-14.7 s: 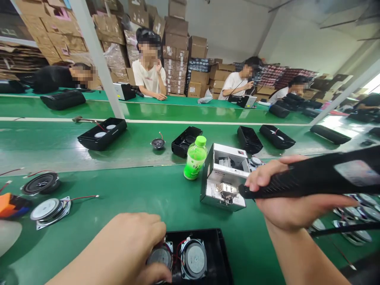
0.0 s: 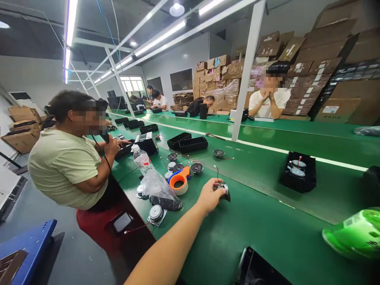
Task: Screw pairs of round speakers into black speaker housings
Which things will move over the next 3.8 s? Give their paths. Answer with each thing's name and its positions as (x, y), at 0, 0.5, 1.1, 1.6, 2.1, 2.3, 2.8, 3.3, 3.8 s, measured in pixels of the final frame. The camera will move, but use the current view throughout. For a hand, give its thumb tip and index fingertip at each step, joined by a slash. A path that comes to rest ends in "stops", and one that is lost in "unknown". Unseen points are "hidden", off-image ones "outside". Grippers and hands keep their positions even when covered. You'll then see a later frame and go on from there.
round speaker with square metal frame: (223, 192) (218, 196) (210, 200) (210, 200) (210, 200) (210, 200) (214, 201) outside outside
round speaker with red wire: (197, 169) (196, 168) (234, 192) outside outside outside outside outside outside
left hand: (227, 187)/(223, 182) (224, 210)/(224, 206) (243, 212)/(225, 176) outside/(324, 264) unknown

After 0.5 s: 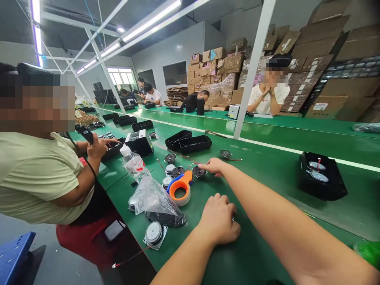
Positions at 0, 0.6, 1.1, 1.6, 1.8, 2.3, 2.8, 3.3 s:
round speaker with square metal frame: (226, 205) (218, 211) (218, 211) (218, 211) (218, 211) (223, 212) outside outside
round speaker with red wire: (199, 172) (256, 209) hidden hidden hidden outside outside outside
left hand: (236, 224)/(235, 219) (267, 232)/(239, 185) unknown
right hand: (200, 167)/(204, 166) (249, 194)/(253, 194) unknown

